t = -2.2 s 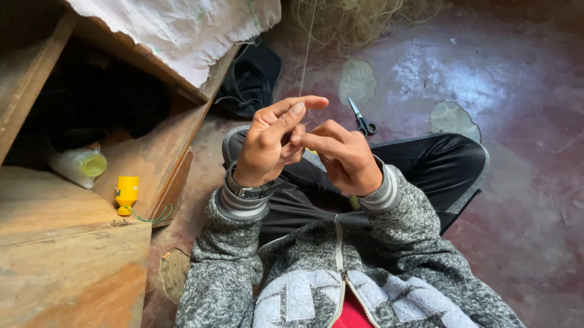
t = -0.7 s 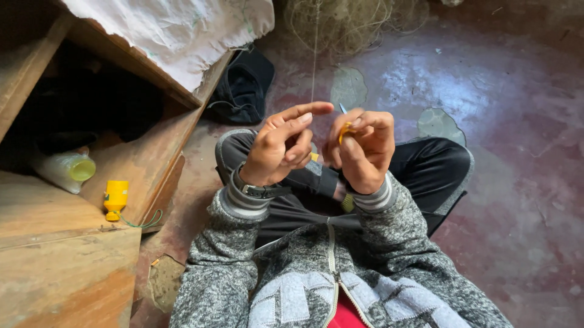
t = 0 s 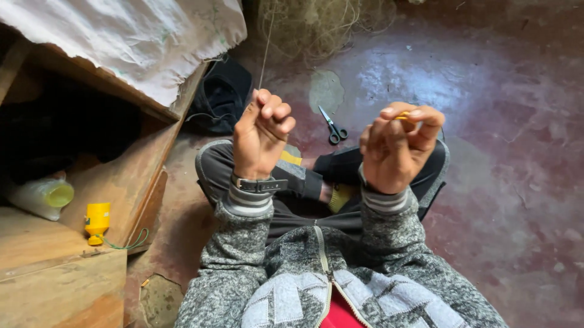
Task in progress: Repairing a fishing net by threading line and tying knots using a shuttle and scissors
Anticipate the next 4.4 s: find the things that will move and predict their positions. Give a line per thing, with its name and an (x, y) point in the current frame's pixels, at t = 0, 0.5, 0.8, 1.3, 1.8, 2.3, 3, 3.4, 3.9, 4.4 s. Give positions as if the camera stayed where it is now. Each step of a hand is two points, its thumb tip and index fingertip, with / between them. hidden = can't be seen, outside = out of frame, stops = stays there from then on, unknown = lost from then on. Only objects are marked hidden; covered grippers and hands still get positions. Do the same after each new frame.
orange netting shuttle: (401, 118) (338, 126) (305, 131) (299, 133) (293, 139) (338, 126) (292, 139) (297, 145) (316, 148) (357, 127)
left hand: (255, 93)/(262, 101) (256, 95)/(266, 105) (259, 97)/(268, 108) (265, 95)/(275, 103) (276, 91)/(286, 102) (284, 99)/(292, 110) (279, 89)/(287, 102) (285, 90)/(294, 104) (291, 92)/(299, 105) (277, 91)/(284, 99)
right hand: (396, 125)/(416, 119) (316, 133)/(318, 129) (311, 135)/(310, 130) (305, 139)/(301, 138) (299, 144)/(296, 141) (336, 135)/(350, 127) (293, 143)/(289, 143) (300, 148)/(299, 147) (320, 155)/(326, 150) (353, 134)/(364, 120)

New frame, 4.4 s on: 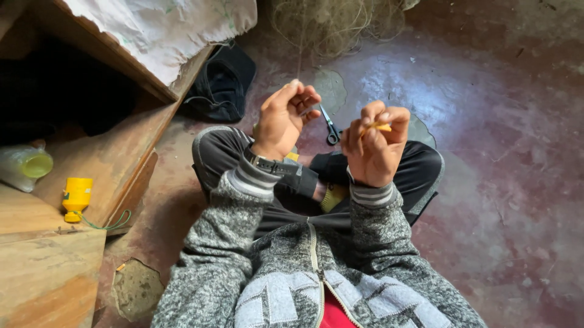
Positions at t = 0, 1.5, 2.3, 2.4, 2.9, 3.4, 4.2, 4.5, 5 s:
orange netting shuttle: (378, 127) (432, 115) (402, 115) (400, 115) (475, 109) (463, 87) (392, 89) (423, 130) (418, 100)
pale mesh fishing net: (332, 24) (332, 24) (332, 24) (332, 24) (332, 24) outside outside (352, 1) outside
left hand: (296, 82)/(302, 91) (257, 54)/(264, 64) (285, 83)/(288, 81) (281, 84)/(286, 83) (280, 39)/(284, 41) (293, 20)/(299, 25) (307, 125)/(312, 98) (367, 77)/(375, 58) (232, 53)/(312, 32)
right hand: (373, 132)/(385, 120) (426, 122)/(428, 110) (418, 106)/(409, 108) (417, 106)/(410, 111) (461, 117)/(449, 114) (454, 97)/(438, 93) (401, 89)/(393, 82) (437, 135)/(424, 134) (414, 103)/(396, 103)

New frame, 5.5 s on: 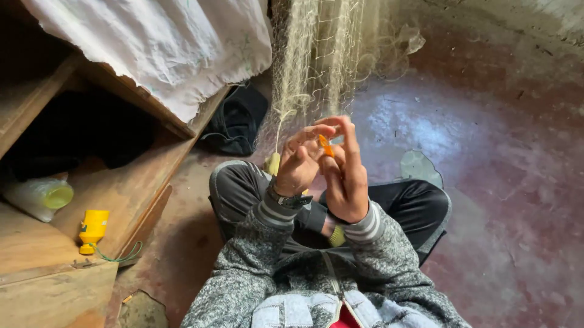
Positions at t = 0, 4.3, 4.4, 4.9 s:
orange netting shuttle: (326, 147) (308, 159) (308, 160) (297, 159)
pale mesh fishing net: (324, 62) (315, 56) (313, 57) (318, 71)
left hand: (301, 150)/(331, 131) (303, 151)/(305, 148) (303, 151)/(305, 147) (293, 155)/(296, 148)

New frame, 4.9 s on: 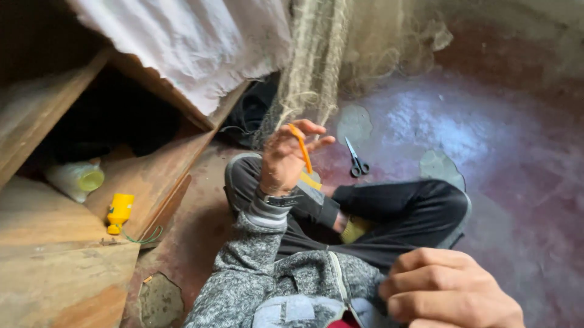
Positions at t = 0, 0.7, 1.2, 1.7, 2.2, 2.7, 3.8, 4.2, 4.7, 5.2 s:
orange netting shuttle: (302, 148) (299, 148) (341, 132) (374, 108) (406, 107) (403, 109) (413, 111) (403, 111) (408, 105) (410, 89)
pale mesh fishing net: (324, 59) (320, 71) (313, 61) (321, 47) (343, 52) (343, 56) (339, 60) (331, 62) (332, 60) (326, 51)
left hand: (299, 143)/(301, 137) (297, 142)/(297, 139) (287, 147)/(306, 124) (243, 127)/(251, 96) (275, 104)/(316, 104) (245, 135)/(291, 116) (205, 145)/(249, 148) (193, 137)/(241, 144) (209, 146)/(260, 154) (233, 145)/(270, 154)
right hand: (418, 322)/(403, 304) (362, 225)/(363, 216) (341, 121)/(337, 119) (385, 84)/(378, 84) (423, 85)/(416, 86) (418, 88)/(411, 87) (428, 90)/(421, 90) (416, 93)/(410, 93) (417, 91)/(416, 86) (413, 83)/(415, 80)

